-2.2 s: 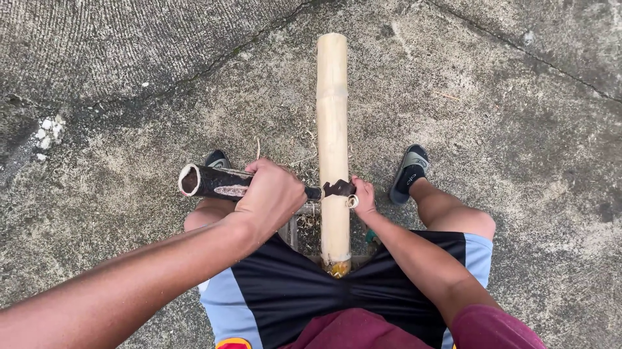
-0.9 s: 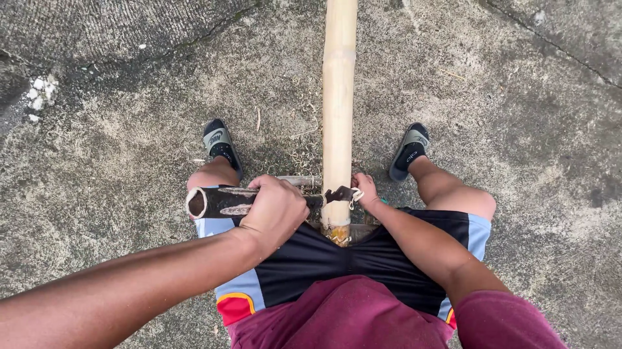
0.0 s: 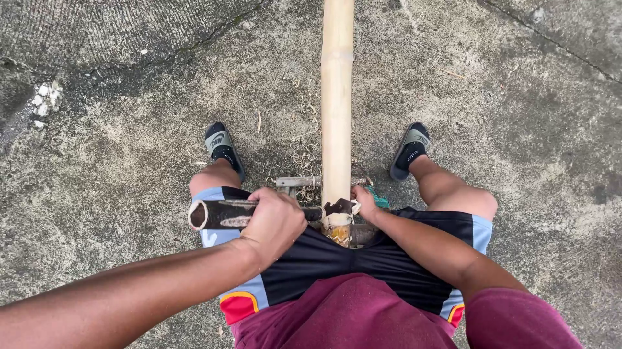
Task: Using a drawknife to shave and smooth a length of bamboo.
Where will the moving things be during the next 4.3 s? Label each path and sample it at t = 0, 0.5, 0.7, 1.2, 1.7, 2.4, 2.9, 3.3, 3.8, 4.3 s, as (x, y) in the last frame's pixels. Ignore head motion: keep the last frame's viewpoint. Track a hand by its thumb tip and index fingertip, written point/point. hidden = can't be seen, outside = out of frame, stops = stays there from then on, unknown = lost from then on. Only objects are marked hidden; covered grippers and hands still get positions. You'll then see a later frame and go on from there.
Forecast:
long knife with black handle: (290, 213) (286, 218) (288, 217) (290, 216) (288, 213) (286, 213) (283, 216) (280, 216) (281, 240) (286, 247)
left hand: (284, 213)/(274, 204) (279, 224)/(270, 218) (281, 220)/(270, 212) (285, 216)/(277, 209) (280, 221)/(271, 216) (279, 212)/(270, 206) (274, 216)/(265, 212) (273, 213)/(263, 210) (270, 236)/(260, 226) (286, 250)/(259, 243)
right hand: (355, 182)/(349, 189) (348, 196)/(351, 194) (355, 195)/(352, 193) (357, 191)/(357, 191) (361, 194)/(357, 196) (364, 196)/(358, 200) (362, 198)/(360, 198) (363, 197)/(357, 201) (358, 197)/(358, 196) (353, 199)/(355, 195)

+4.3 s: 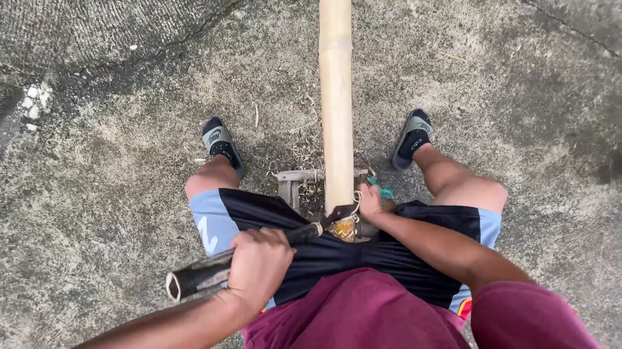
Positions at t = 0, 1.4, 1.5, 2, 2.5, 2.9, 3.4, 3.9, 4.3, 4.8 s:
long knife with black handle: (290, 238) (288, 249) (289, 241) (280, 224) (282, 229) (285, 214) (312, 196) (403, 154) (391, 170) (383, 165)
left hand: (290, 247)/(261, 240) (283, 265)/(258, 260) (284, 267)/(259, 257) (274, 241)/(247, 236) (274, 242)/(249, 236) (282, 237)/(248, 235) (308, 212)/(274, 217) (391, 186)/(375, 167) (353, 232)/(351, 222) (358, 223)/(355, 219)
right hand: (359, 187)/(360, 182) (364, 187)/(364, 187) (365, 182)/(363, 187) (364, 172)/(366, 169) (365, 174)/(363, 178) (379, 145)/(378, 145) (440, 153)/(457, 146) (387, 158)/(381, 159) (385, 157)/(385, 163) (375, 155)/(378, 166)

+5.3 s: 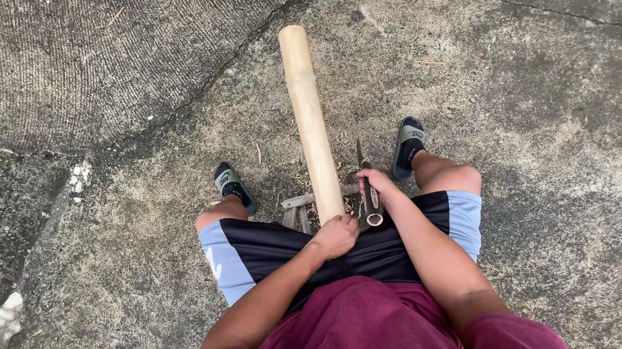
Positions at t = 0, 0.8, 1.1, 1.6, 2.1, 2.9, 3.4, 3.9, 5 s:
long knife with black handle: (367, 180) (372, 169) (363, 174) (359, 177) (363, 168) (382, 169) (380, 196) (378, 194) (326, 148)
partly shaved bamboo pole: (317, 148) (314, 143) (314, 146) (315, 149) (317, 146) (329, 147) (327, 148) (333, 146) (319, 151)
left hand: (350, 235)/(348, 230) (342, 228)/(340, 224) (343, 234)/(342, 231) (344, 221)/(343, 218) (342, 193)/(307, 171) (354, 193)/(316, 168) (350, 198)/(312, 172) (355, 199)/(319, 173) (254, 328)/(261, 319)
right hand: (358, 172)/(363, 182) (363, 162)/(367, 171) (353, 173)/(355, 175) (350, 180)/(352, 185) (362, 162)/(355, 168) (381, 171)/(377, 178) (370, 196)/(368, 200) (371, 194)/(364, 197) (303, 165)/(310, 161)

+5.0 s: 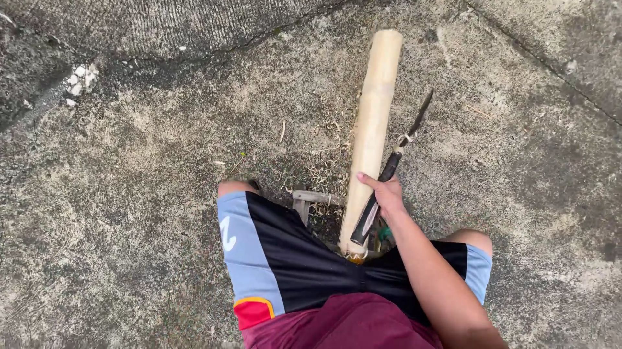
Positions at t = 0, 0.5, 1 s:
long knife with black handle: (391, 167) (380, 150) (398, 156)
partly shaved bamboo pole: (367, 155) (358, 148) (372, 167)
left hand: (226, 314)/(234, 304) (230, 287)/(237, 283) (248, 271)/(253, 269)
right hand: (359, 175)/(363, 171) (351, 161)/(358, 157) (369, 162)/(386, 165)

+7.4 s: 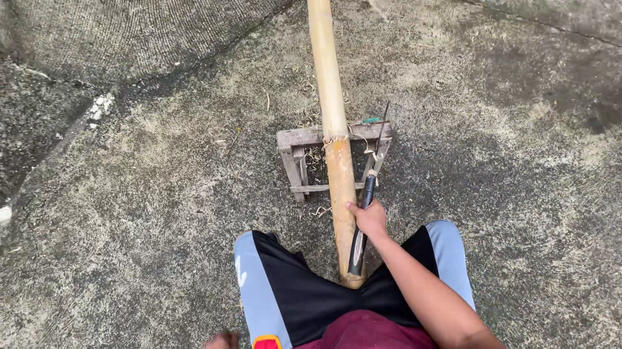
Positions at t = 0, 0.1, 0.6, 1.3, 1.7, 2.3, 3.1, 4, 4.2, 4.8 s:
long knife with black handle: (368, 192) (374, 185) (381, 183) (363, 204) (387, 200) (377, 189) (375, 190) (305, 173) (263, 148) (242, 96)
partly shaved bamboo pole: (336, 141) (341, 128) (328, 120) (315, 116) stops
right hand: (346, 205)/(364, 208) (355, 200)/(367, 202) (373, 211)/(390, 200) (360, 227)/(375, 214) (372, 206)/(376, 208) (368, 195)/(368, 196) (365, 194)/(365, 195) (345, 208)/(343, 210) (374, 140)/(375, 142) (328, 72)/(336, 85)

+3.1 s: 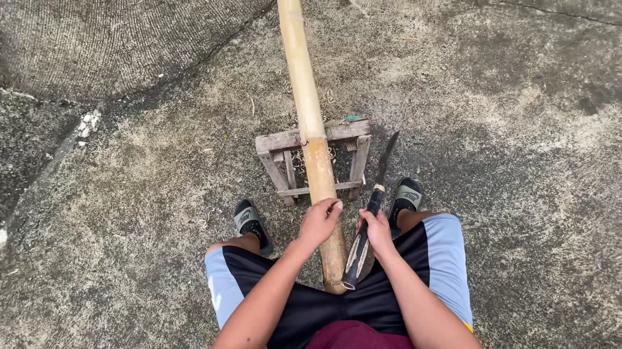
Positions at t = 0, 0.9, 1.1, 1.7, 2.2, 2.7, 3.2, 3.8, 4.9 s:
long knife with black handle: (372, 208) (299, 194) (259, 171) (245, 122) (235, 121) (228, 117) (229, 120) (232, 124) (235, 119)
left hand: (346, 211)/(341, 197) (329, 185)/(308, 193) (293, 154)/(267, 171) (273, 109)/(248, 123) (268, 108)/(241, 122) (271, 103)/(244, 115) (272, 105)/(246, 117) (272, 108)/(247, 120) (273, 102)/(247, 118)
right hand: (363, 212)/(363, 213) (336, 227)/(336, 229) (361, 162)/(363, 163) (325, 96)/(334, 108) (318, 99)/(327, 113) (323, 95)/(330, 115) (321, 99)/(327, 115) (322, 102)/(328, 117) (325, 97)/(331, 113)

